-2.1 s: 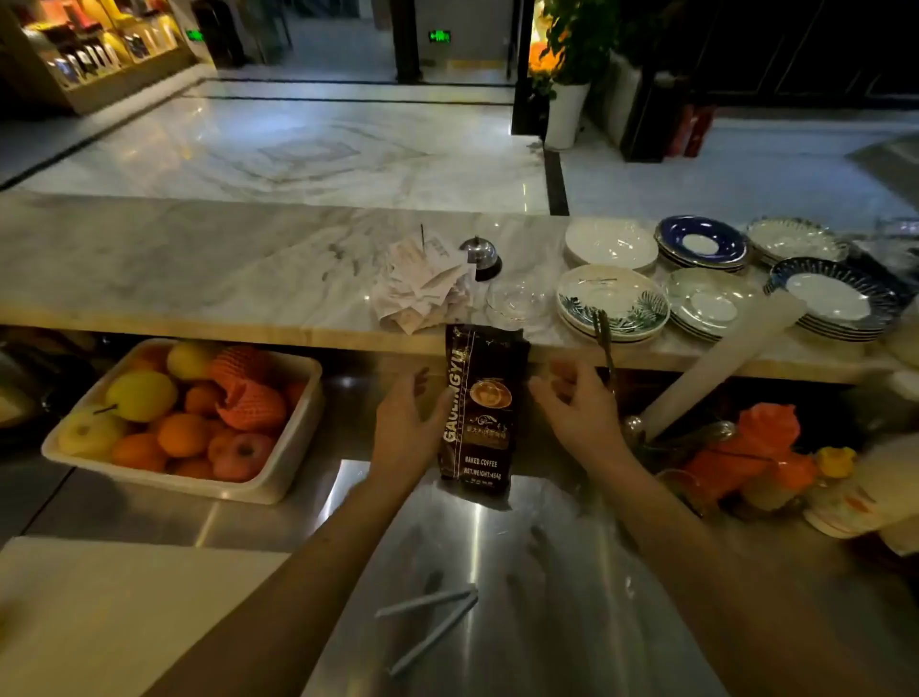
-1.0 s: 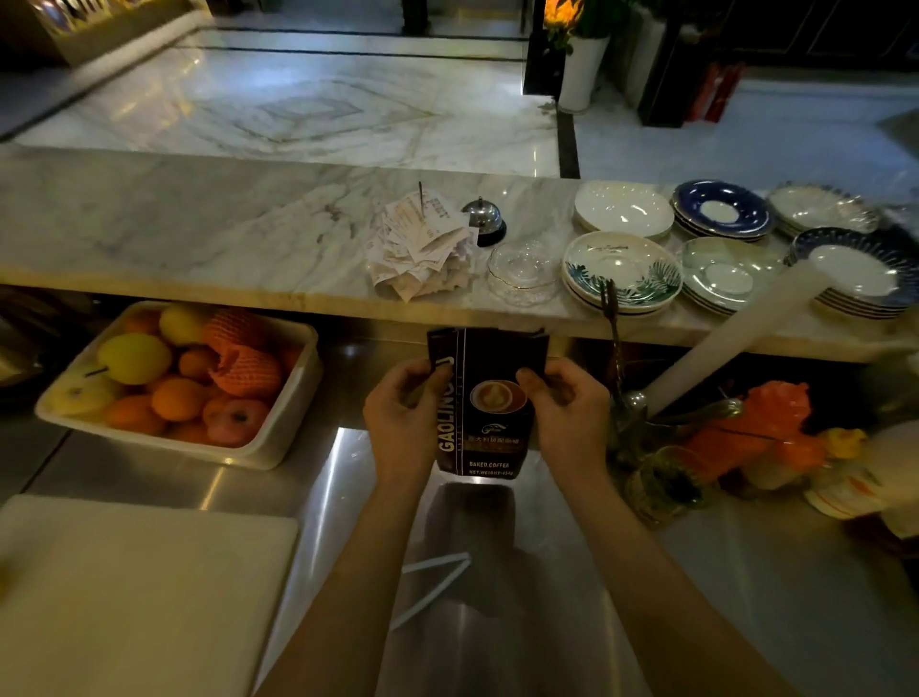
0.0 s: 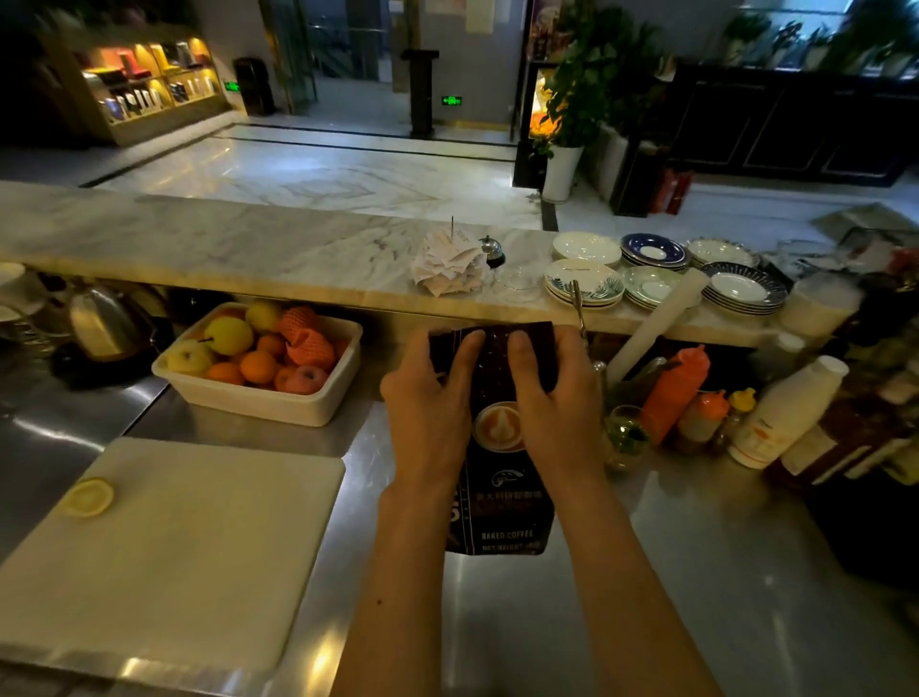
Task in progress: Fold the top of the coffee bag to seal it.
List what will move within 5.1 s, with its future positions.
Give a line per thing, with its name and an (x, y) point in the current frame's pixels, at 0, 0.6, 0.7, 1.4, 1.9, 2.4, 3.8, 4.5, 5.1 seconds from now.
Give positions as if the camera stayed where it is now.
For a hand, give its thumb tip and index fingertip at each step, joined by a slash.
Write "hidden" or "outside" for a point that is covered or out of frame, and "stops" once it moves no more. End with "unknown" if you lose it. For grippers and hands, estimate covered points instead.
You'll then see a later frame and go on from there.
dark brown coffee bag: (495, 438) (467, 457) (503, 434) (594, 440) (622, 421) (597, 412) (617, 395) (532, 400) (395, 440)
left hand: (472, 337)/(461, 334) (440, 340)/(459, 344) (472, 362)/(486, 345) (527, 359)/(572, 334) (617, 360)/(607, 341) (590, 343)/(584, 327) (558, 324)/(585, 333) (503, 356)/(507, 342) (368, 409)/(368, 396)
right hand: (515, 336)/(518, 328) (554, 323)/(532, 345) (592, 305)/(568, 330) (637, 373)/(646, 353) (672, 381)/(668, 378) (621, 312)/(610, 321) (687, 272)/(664, 329) (558, 333)/(557, 325) (490, 385)/(483, 386)

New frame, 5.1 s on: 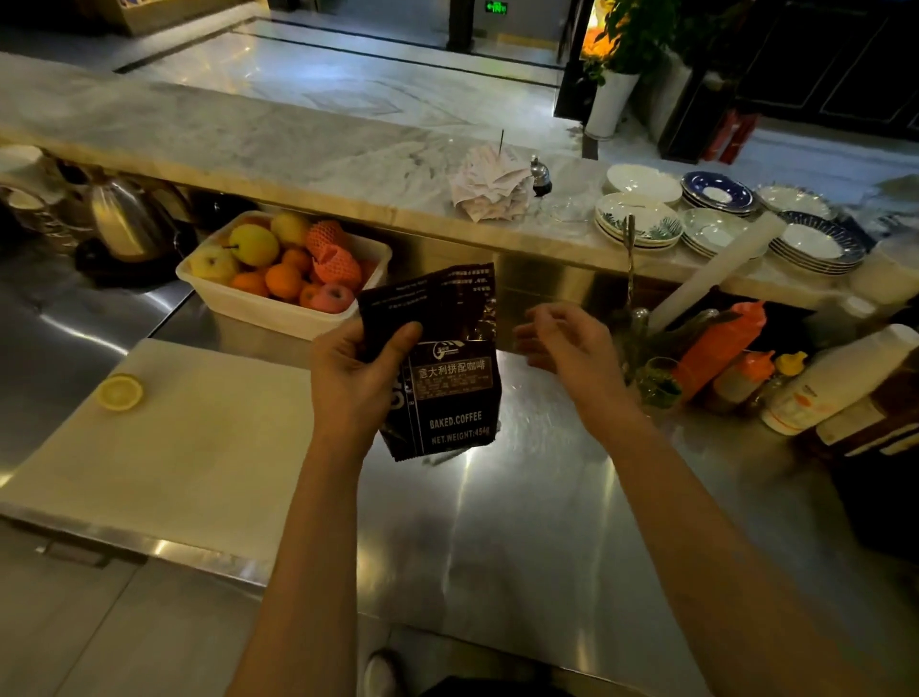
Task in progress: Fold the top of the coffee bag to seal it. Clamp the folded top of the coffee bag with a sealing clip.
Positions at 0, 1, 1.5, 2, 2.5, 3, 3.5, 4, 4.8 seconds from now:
dark brown coffee bag: (437, 362) (383, 391) (405, 378) (404, 319) (441, 318) (597, 350) (714, 367) (754, 369) (736, 316)
light blue sealing clip: (448, 457) (459, 439) (481, 426) (539, 313) (557, 255) (656, 281) (874, 295) outside outside
left hand: (410, 327)/(411, 312) (360, 375)/(353, 362) (381, 359)/(370, 345) (382, 289)/(380, 276) (421, 274)/(423, 256) (571, 295)/(590, 276) (675, 293)/(706, 283) (733, 286)/(735, 254) (727, 229)/(737, 192)
right hand: (540, 316)/(529, 318) (487, 431)/(484, 428) (509, 426)/(507, 423) (574, 348)/(573, 339) (622, 318)/(623, 290) (705, 307)/(722, 283) (839, 305)/(892, 277) (878, 276)/outside outside

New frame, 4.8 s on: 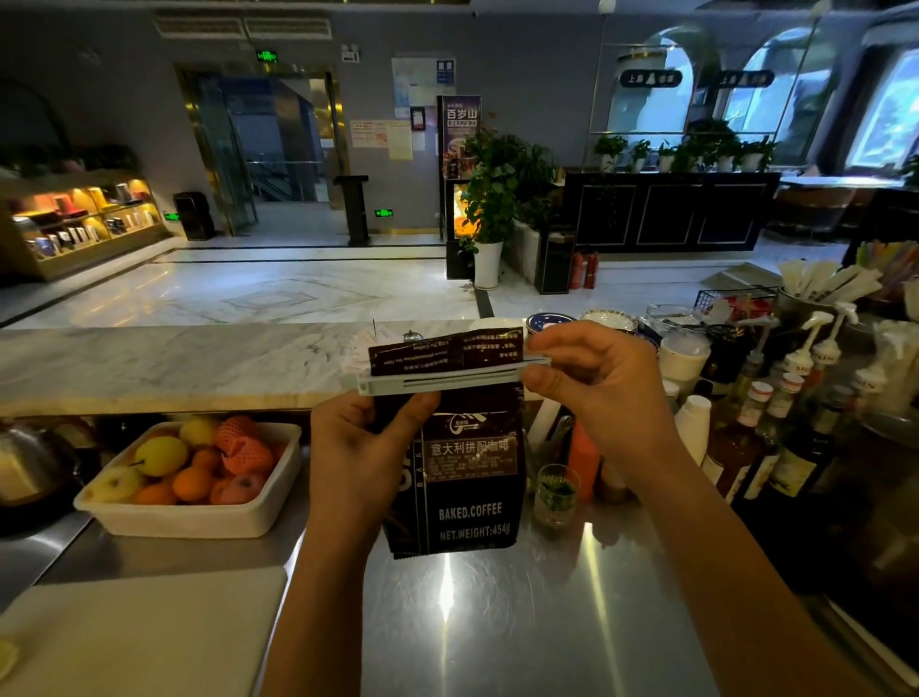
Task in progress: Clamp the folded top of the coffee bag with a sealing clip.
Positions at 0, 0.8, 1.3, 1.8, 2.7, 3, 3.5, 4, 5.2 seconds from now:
dark brown coffee bag: (454, 443) (454, 454) (469, 457) (460, 452) (466, 449) (463, 444) (465, 431) (459, 431) (472, 450)
light blue sealing clip: (452, 378) (425, 380) (451, 364) (435, 374) (435, 366) (435, 360) (445, 352) (439, 353) (452, 359)
left hand: (431, 397)/(431, 376) (431, 396)/(436, 384) (405, 391)/(411, 362) (393, 365)/(405, 354) (391, 361)/(409, 356) (373, 349)/(407, 347) (369, 332)/(410, 322) (365, 337)/(400, 329) (381, 353)/(415, 350)
right hand: (526, 374)/(529, 342) (469, 373)/(460, 344) (488, 374)/(492, 332) (482, 383)/(485, 334) (485, 377)/(488, 329) (478, 372)/(483, 329) (482, 363)/(487, 320) (480, 360)/(482, 322) (510, 381)/(491, 364)

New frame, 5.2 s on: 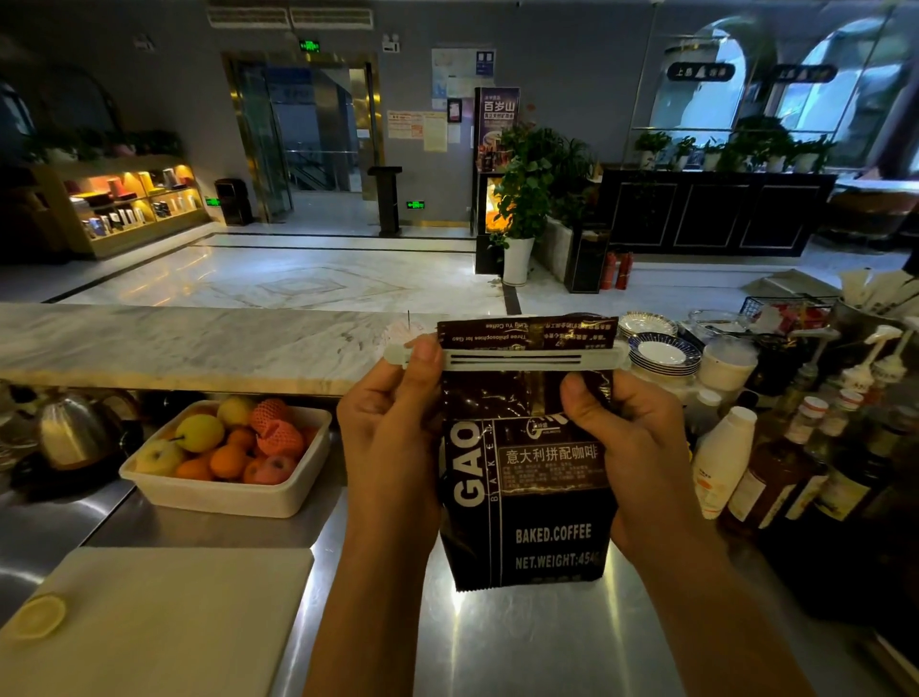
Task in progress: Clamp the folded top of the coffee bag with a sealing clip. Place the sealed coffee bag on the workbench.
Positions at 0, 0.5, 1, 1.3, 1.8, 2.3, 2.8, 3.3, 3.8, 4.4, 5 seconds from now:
dark brown coffee bag: (526, 453) (520, 446) (519, 451) (527, 457) (626, 448) (526, 556) hidden hidden hidden hidden hidden
light blue sealing clip: (508, 358) (502, 358) (495, 368) (503, 372) (641, 364) (547, 501) hidden hidden hidden hidden hidden
left hand: (437, 347)/(470, 346) (487, 356)/(493, 359) (507, 368)/(498, 364) (490, 367)/(492, 364) (579, 432)/(578, 401) (460, 564)/(441, 534) unknown
right hand: (568, 384)/(550, 366) (551, 378)/(532, 359) (531, 357)/(525, 347) (567, 357)/(539, 361) (673, 365)/(638, 361) (552, 595)/(531, 498) unknown

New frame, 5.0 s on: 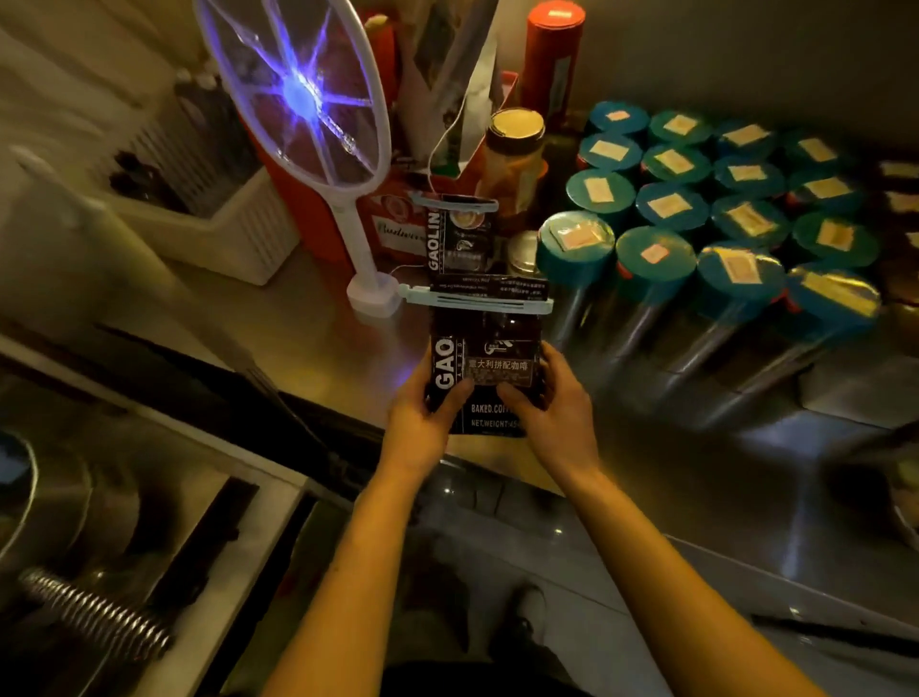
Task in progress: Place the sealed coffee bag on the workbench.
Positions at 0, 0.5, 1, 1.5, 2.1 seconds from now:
dark brown coffee bag: (485, 355) (451, 278) (445, 280) (450, 279) (441, 267)
light blue sealing clip: (474, 300) (446, 244) (443, 248) (448, 250) (438, 232)
left hand: (469, 380)/(455, 346) (437, 300)/(420, 277) (439, 308)/(424, 295) (439, 310)/(426, 292) (435, 291)/(411, 273)
right hand: (499, 384)/(525, 332) (460, 306)/(480, 275) (453, 307)/(474, 283) (467, 315)/(476, 297) (470, 299)/(488, 286)

